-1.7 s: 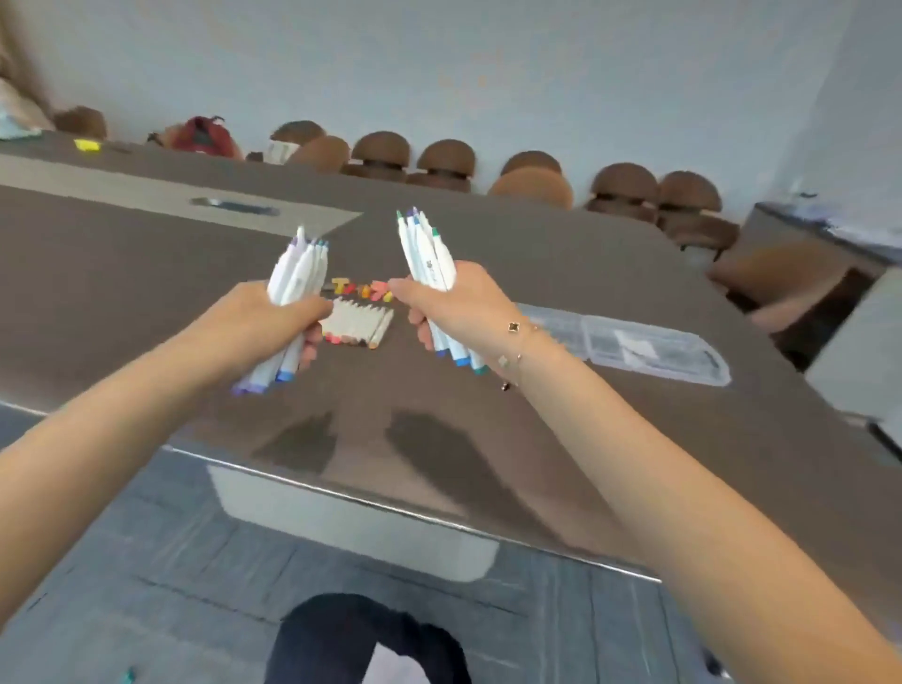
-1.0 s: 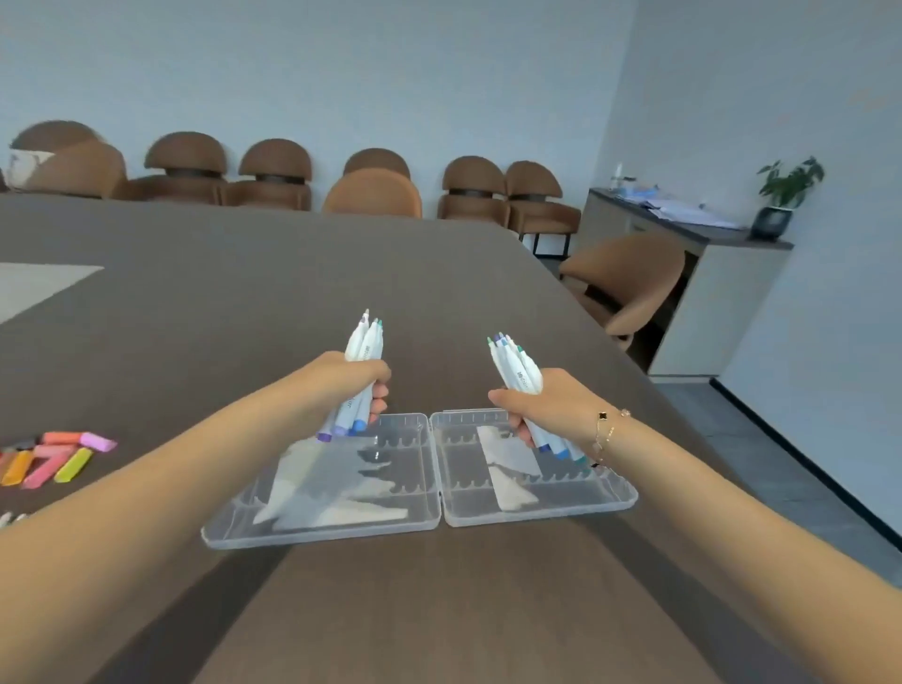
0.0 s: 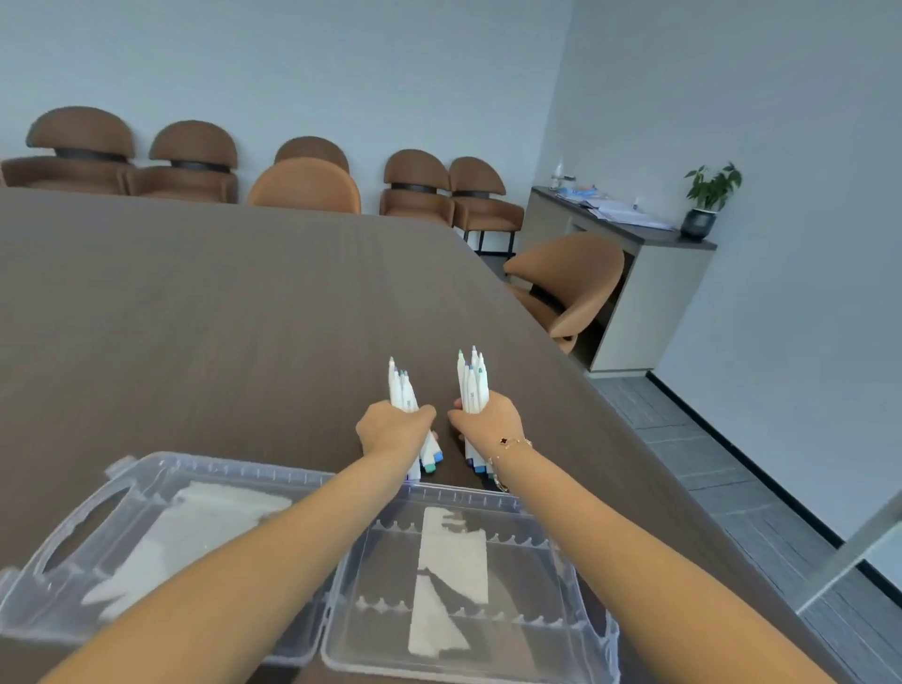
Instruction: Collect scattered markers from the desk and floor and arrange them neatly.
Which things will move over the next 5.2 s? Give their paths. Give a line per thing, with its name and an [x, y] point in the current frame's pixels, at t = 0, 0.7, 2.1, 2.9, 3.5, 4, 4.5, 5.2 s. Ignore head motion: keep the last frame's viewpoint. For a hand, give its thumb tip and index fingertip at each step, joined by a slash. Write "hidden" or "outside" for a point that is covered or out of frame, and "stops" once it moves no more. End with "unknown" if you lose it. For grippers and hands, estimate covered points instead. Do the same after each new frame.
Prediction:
bunch of white markers with cool-coloured ends: [410, 417] [354, 442] [383, 485] [393, 494] [405, 504] [405, 503] [398, 492] hidden
bunch of white markers with cool-coloured ends: [476, 409] [502, 486] [455, 488] [443, 488] [450, 502] [448, 498] [443, 484] hidden
left hand: [424, 404]/[408, 412] [375, 429]/[359, 437] [367, 455]/[345, 471] [407, 519]/[422, 454] [440, 542]/[438, 439] [438, 533]/[434, 437] [431, 534]/[425, 440] unknown
right hand: [452, 411]/[459, 404] [474, 467]/[481, 465] [449, 449]/[481, 473] [442, 515]/[419, 452] [447, 544]/[422, 446] [440, 534]/[419, 440] [444, 522]/[425, 435] unknown

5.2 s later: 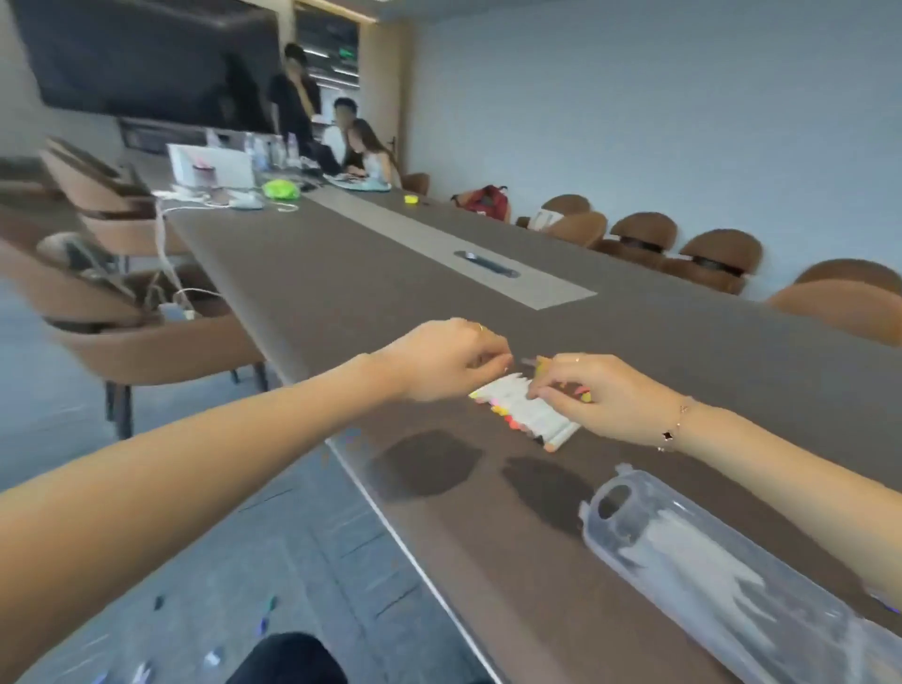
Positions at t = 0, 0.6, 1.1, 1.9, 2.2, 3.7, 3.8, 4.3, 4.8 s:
handful of purple, green and blue marker caps: hidden [245, 632] [245, 632] [252, 629] [267, 618] [192, 668] [159, 672] outside outside
left hand: [510, 355]/[507, 367] outside outside outside [135, 665]/[128, 672] outside outside outside outside
right hand: [541, 392]/[532, 405] [40, 549]/[49, 560] [225, 602]/[236, 601] [242, 633]/[255, 623] [261, 634]/[264, 628] outside/[178, 679] outside/[143, 678] outside outside

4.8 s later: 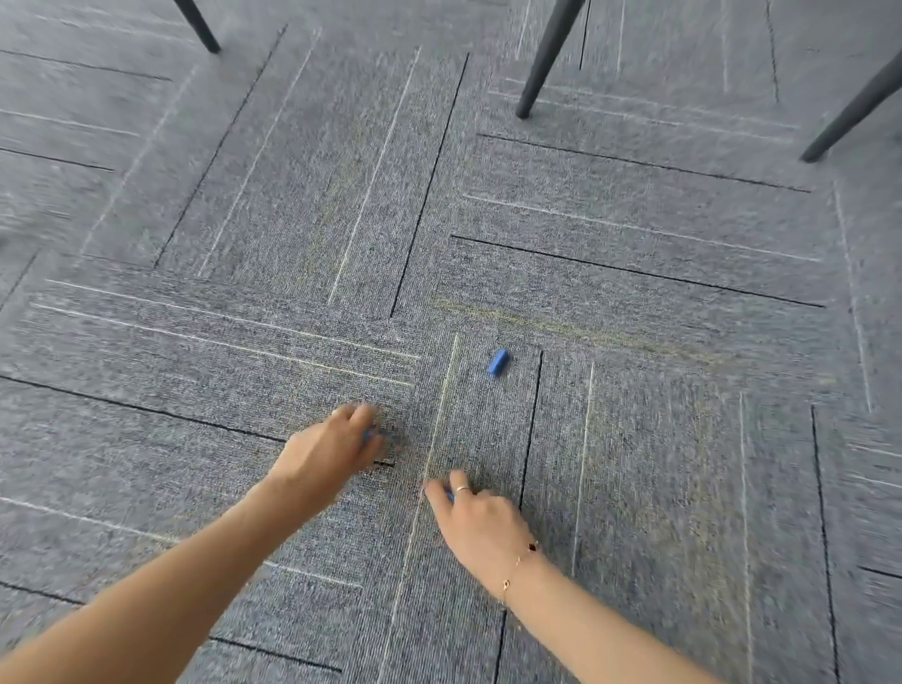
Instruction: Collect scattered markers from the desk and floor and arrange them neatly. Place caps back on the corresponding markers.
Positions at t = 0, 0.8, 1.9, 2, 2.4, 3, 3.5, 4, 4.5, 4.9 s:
handful of purple, green and blue marker caps: [454, 498] [507, 382] hidden hidden hidden hidden hidden hidden hidden hidden
left hand: [383, 428]/[371, 425] [398, 425]/[399, 441] unknown
right hand: [463, 517]/[449, 495] [497, 374]/[506, 344] unknown

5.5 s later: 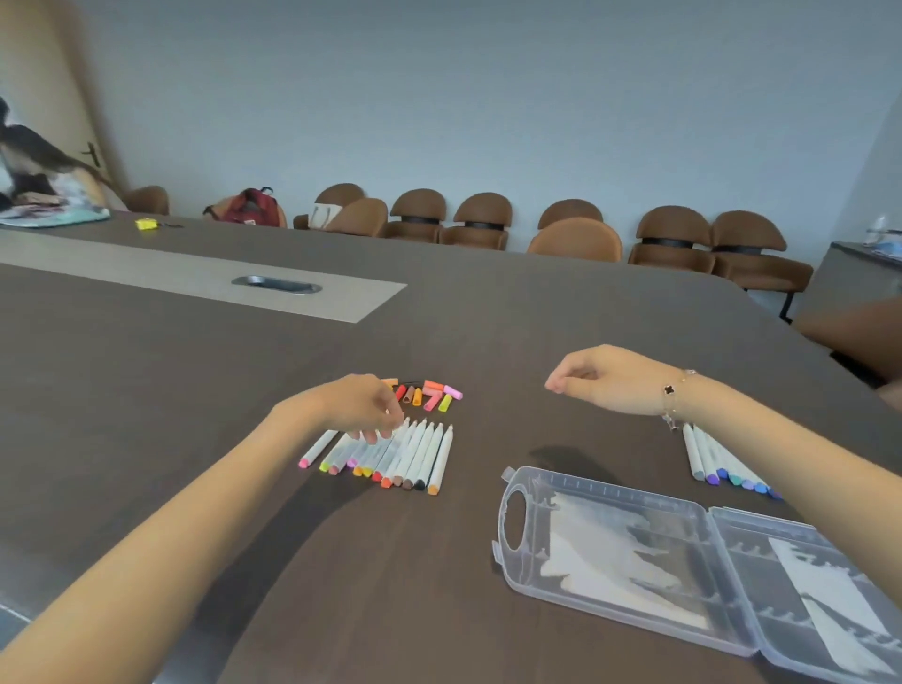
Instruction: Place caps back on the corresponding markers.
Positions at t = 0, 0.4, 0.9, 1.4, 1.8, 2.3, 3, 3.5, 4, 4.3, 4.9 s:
white marker with light orange end: [441, 460] [441, 460] [466, 438] [393, 384] [371, 366] [447, 403] [445, 403] [446, 412] [441, 412] [488, 454] [483, 461]
light orange marker cap: [390, 382] [390, 382] [390, 382] [422, 372] [450, 363] [490, 349] [485, 353] [466, 367] [454, 365] [482, 412] [480, 421]
white marker with black end: [430, 457] [430, 457] [430, 457] [430, 457] [430, 457] [430, 457] [430, 457] [430, 457] [430, 457] [430, 457] [465, 460]
left hand: [398, 417]/[402, 426] [430, 433]/[430, 435] [463, 438]/[445, 446] [391, 361]/[403, 382] [370, 348]/[389, 359] [455, 381]/[461, 396] [460, 390]/[459, 404] [465, 395]/[474, 404] [458, 386]/[468, 402] [431, 415]/[424, 423] [473, 406]/[448, 420]
right hand: [550, 380]/[543, 389] [511, 402]/[508, 412] [498, 396]/[493, 405] [405, 365]/[396, 368] [384, 370]/[382, 370] [489, 343]/[478, 336] [490, 348]/[470, 355] [463, 363]/[457, 366] [447, 374]/[444, 362] [469, 421]/[481, 413] [406, 374]/[401, 374]

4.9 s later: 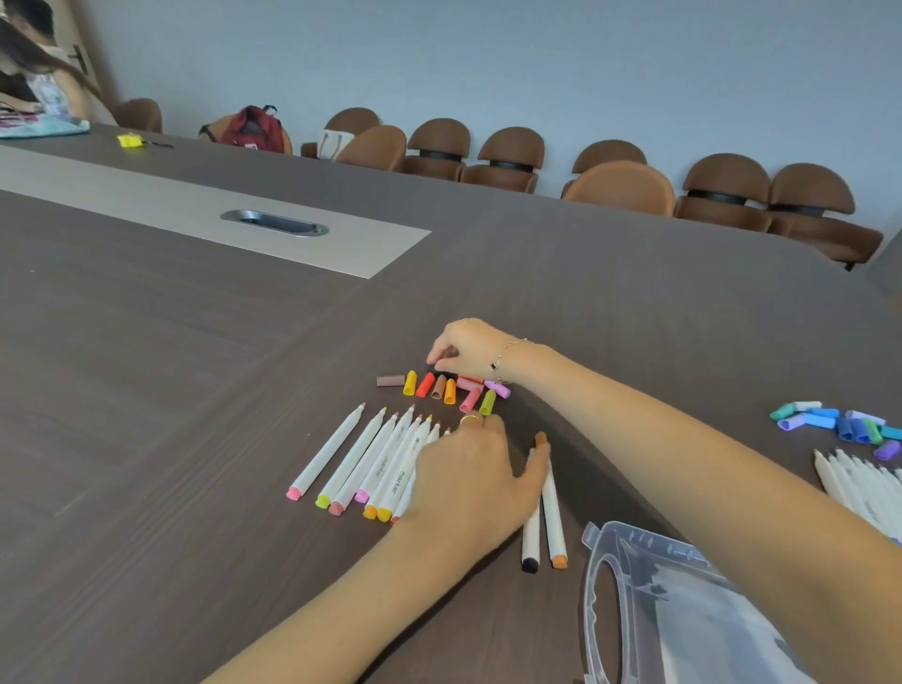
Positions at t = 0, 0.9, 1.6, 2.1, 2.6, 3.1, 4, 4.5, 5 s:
white marker with black end: [533, 519] [515, 442] [503, 450] [524, 484] [519, 502] stops
black marker cap: [443, 369] [557, 374] [523, 383] [534, 412] [526, 443] stops
white marker with dark brown end: [452, 513] [452, 513] [452, 513] [452, 513] [473, 446] [352, 377] [494, 450] [493, 443] [470, 505]
dark brown marker cap: [390, 381] [390, 381] [390, 381] [390, 381] [390, 381] [431, 375] [526, 362] [497, 364] [479, 427]
left hand: [543, 430]/[502, 445] [528, 429]/[526, 445] [516, 412]/[534, 433] [478, 426]/[451, 437] [470, 449]/[451, 469] [383, 358]/[383, 394] [518, 427]/[523, 436] [507, 415]/[520, 420] [419, 387]/[410, 413]
right hand: [436, 358]/[428, 355] [555, 368]/[542, 356] [500, 403]/[505, 364] [508, 426]/[523, 393] [479, 362]/[474, 361] [385, 377]/[382, 369] [530, 347]/[518, 339] [479, 386]/[485, 340] [460, 440]/[467, 424]

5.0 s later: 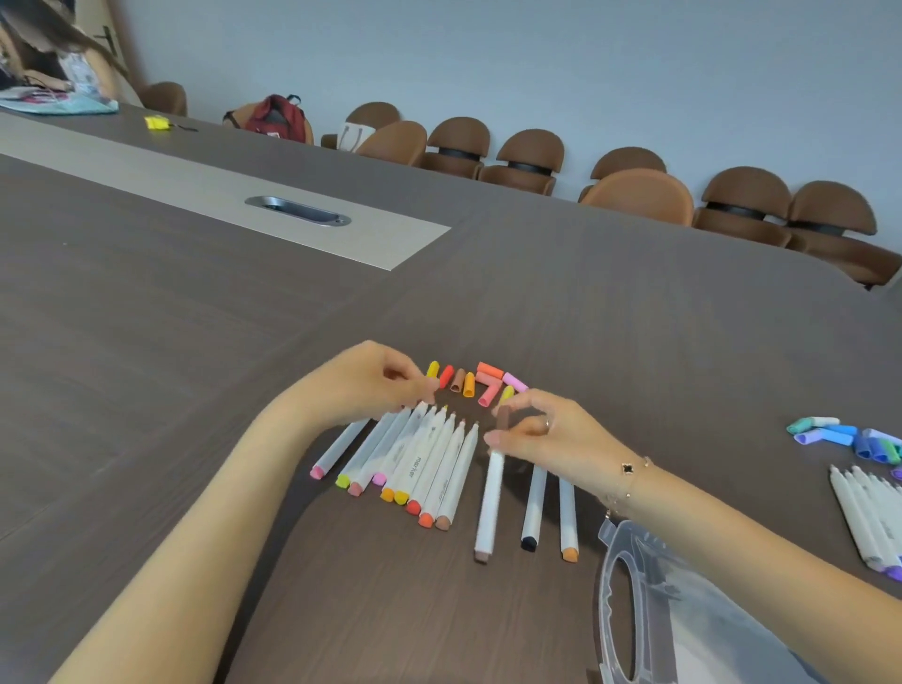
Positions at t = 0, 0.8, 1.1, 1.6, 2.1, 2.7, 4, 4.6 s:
dark brown marker cap: [503, 419] [506, 439] stops
white marker with light brown end: [459, 477] [434, 411] [457, 394] [462, 407] [477, 409] [483, 476] stops
light brown marker cap: [458, 379] [459, 379] [487, 335] [489, 341] [495, 348] [495, 421] [495, 421] hidden
white marker with red-orange end: [444, 475] [444, 475] [444, 475] [444, 475] [444, 475] [461, 439] [475, 391] [472, 416]
red-orange marker cap: [490, 371] [490, 371] [490, 371] [490, 371] [490, 371] [490, 371] [518, 343] [514, 356]
left hand: [445, 376]/[434, 401] [449, 392]/[414, 407] [466, 375]/[474, 407] [475, 391]/[486, 409] [487, 378]/[500, 400] [475, 426]/[452, 430] [495, 369]/[493, 395] [493, 391]/[502, 410]
right hand: [483, 431]/[489, 416] [447, 376]/[453, 368] [476, 340]/[482, 324] [481, 347]/[477, 319] [481, 358]/[484, 328] [495, 395]/[498, 386] [521, 330]/[507, 342] [518, 339]/[499, 343]

